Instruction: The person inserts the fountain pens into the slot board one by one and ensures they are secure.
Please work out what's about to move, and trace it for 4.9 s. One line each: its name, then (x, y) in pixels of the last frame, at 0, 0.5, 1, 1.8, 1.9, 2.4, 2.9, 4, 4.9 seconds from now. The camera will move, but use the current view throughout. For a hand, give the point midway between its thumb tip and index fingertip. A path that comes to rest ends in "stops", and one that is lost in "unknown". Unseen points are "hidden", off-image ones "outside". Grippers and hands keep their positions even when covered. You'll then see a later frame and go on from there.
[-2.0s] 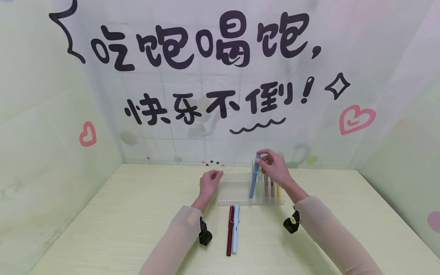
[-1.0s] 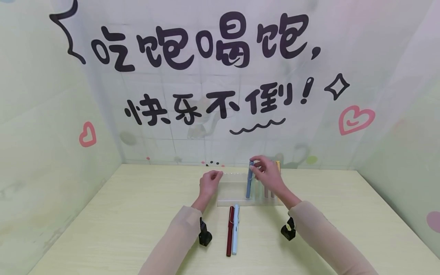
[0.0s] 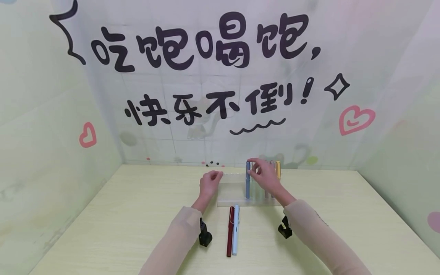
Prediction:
right hand: (241, 166) (241, 167) (241, 167) (244, 175) (243, 177) (241, 188) (238, 199) (232, 209) (231, 215)

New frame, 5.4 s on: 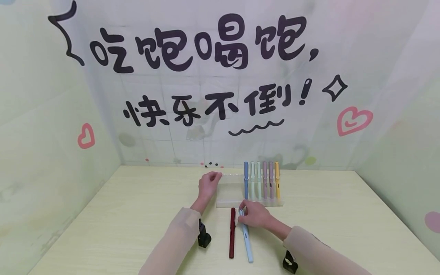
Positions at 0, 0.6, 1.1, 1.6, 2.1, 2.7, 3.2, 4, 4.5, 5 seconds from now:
light blue fountain pen: (246, 235) (250, 231) (249, 227) (249, 219) (249, 207) (249, 195) (249, 186) (245, 178) (243, 181) (242, 182)
right hand: (233, 215) (235, 211) (234, 206) (236, 196) (237, 185) (239, 172) (240, 165) (239, 158) (237, 163) (234, 166)

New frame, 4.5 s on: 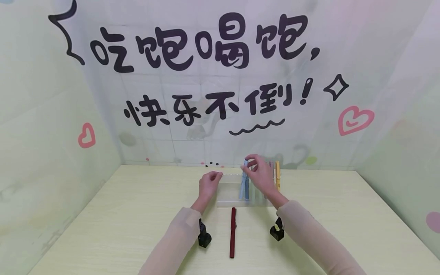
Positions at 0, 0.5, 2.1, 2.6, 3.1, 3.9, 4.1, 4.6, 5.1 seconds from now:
right hand: (237, 163) (234, 166) (235, 166) (235, 166) (236, 168) (238, 189) (238, 194) (234, 205) (228, 210)

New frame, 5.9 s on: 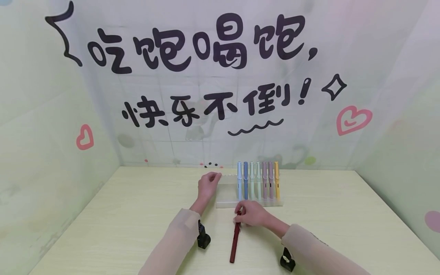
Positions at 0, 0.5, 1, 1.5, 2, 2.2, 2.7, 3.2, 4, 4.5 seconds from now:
dark red fountain pen: (236, 236) (246, 237) (244, 239) (250, 236) (253, 234) (251, 230) (247, 221) (246, 206) (244, 188) (242, 181)
right hand: (229, 217) (235, 214) (233, 217) (233, 214) (235, 211) (234, 207) (233, 197) (233, 184) (234, 168) (234, 161)

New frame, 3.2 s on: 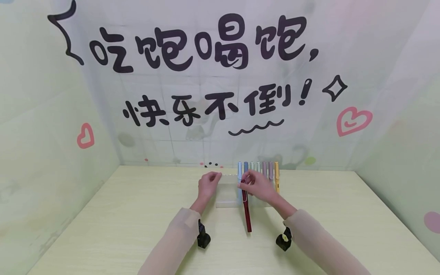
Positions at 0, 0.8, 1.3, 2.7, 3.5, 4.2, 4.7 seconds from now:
dark red fountain pen: (246, 205) (245, 188) (242, 181) (235, 182) stops
right hand: (234, 183) (234, 168) (234, 161) (226, 166) stops

